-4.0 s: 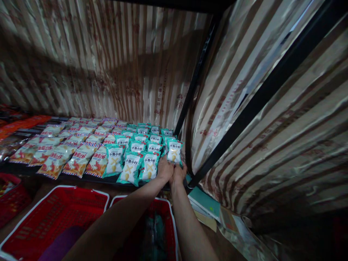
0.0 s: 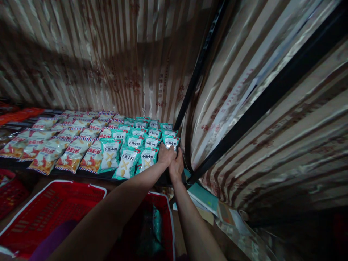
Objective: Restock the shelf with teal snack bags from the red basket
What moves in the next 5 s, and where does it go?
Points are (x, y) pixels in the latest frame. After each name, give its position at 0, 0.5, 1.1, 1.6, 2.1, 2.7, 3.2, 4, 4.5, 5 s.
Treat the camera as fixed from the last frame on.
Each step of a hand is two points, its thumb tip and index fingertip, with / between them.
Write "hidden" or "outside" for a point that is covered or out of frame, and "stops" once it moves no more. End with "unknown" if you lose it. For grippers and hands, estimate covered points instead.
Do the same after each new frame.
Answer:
left hand: (173, 149)/(170, 146) (172, 146)/(166, 143) (170, 146)/(166, 143) (170, 145)/(167, 142) (175, 148)/(169, 141) (150, 176)/(145, 163) (149, 172)/(147, 159) (150, 164)/(145, 153) stops
right hand: (175, 152)/(179, 148) (177, 148)/(179, 146) (178, 145)/(179, 144) (177, 145)/(178, 144) (177, 148)/(182, 143) (161, 156)/(162, 151) (158, 154)/(163, 150) (159, 149)/(162, 148) unknown

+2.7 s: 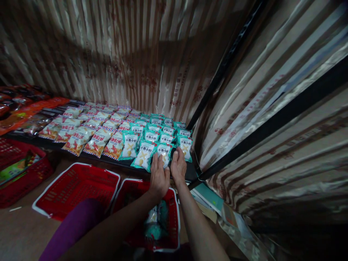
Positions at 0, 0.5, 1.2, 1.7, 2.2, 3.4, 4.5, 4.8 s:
left hand: (166, 168)/(161, 156) (165, 165)/(163, 154) (165, 158)/(161, 147) (167, 158)/(160, 146) (167, 158)/(161, 147) (167, 161)/(162, 149) (142, 173)/(145, 165) (144, 172)/(146, 165)
right hand: (176, 152)/(177, 148) (174, 150)/(177, 147) (174, 146)/(176, 145) unknown

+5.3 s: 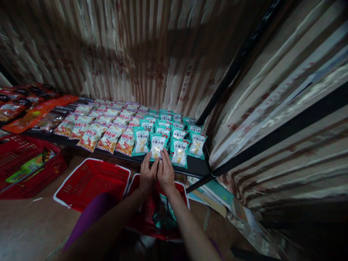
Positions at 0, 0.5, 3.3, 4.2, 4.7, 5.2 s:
left hand: (157, 165)/(159, 158) (156, 165)/(159, 159) (157, 193)/(161, 192) (149, 183)/(151, 187) (144, 203)/(149, 202) (153, 208)/(150, 204)
right hand: (162, 161)/(161, 150) (162, 164)/(161, 152) (159, 206)/(158, 202) (171, 223)/(173, 209) (177, 212)/(181, 213) unknown

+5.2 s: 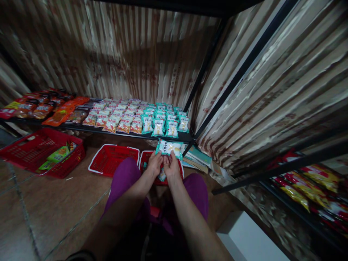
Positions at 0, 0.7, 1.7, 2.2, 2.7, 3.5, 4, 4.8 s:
teal snack bag: (170, 150) (165, 153) (170, 151) (171, 157) (172, 157) (172, 158) (171, 158) (168, 158)
left hand: (162, 151)/(160, 151) (159, 149)/(157, 146) (165, 157)/(163, 153) (165, 163)/(163, 157) (164, 162)/(161, 161) (168, 164)/(163, 163) (168, 165)/(162, 166) (166, 166)/(162, 166)

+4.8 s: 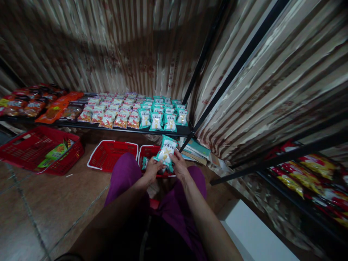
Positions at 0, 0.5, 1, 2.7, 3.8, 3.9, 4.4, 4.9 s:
teal snack bag: (166, 152) (168, 148) (166, 148) (166, 162) (162, 164) (162, 162) (168, 157) (163, 151)
left hand: (165, 159)/(161, 160) (161, 158)/(163, 150) (164, 154)/(163, 149) (164, 171)/(165, 160) unknown
right hand: (170, 154)/(173, 149) (169, 153)/(174, 147) (166, 154)/(170, 146) (170, 148)/(169, 153) (168, 150)/(168, 153) (170, 149)/(169, 151) (176, 144)/(176, 147) (174, 148)/(173, 150)

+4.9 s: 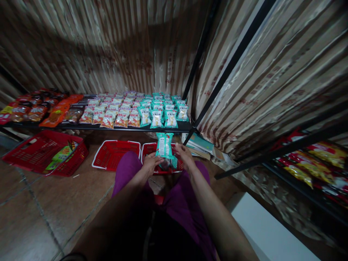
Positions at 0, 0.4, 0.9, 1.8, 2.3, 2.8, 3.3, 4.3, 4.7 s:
teal snack bag: (165, 148) (164, 146) (164, 147) (164, 148) (165, 148) (170, 150) (169, 150) (175, 148) (184, 135)
left hand: (162, 157)/(161, 154) (163, 156)/(162, 154) (164, 155)/(163, 154) (165, 161)/(164, 152) (165, 165)/(165, 152) (163, 158)/(162, 151) (168, 157)/(165, 155) (172, 151)/(169, 147) (180, 140)/(177, 134)
right hand: (176, 144)/(174, 146) (170, 155)/(171, 152) unknown

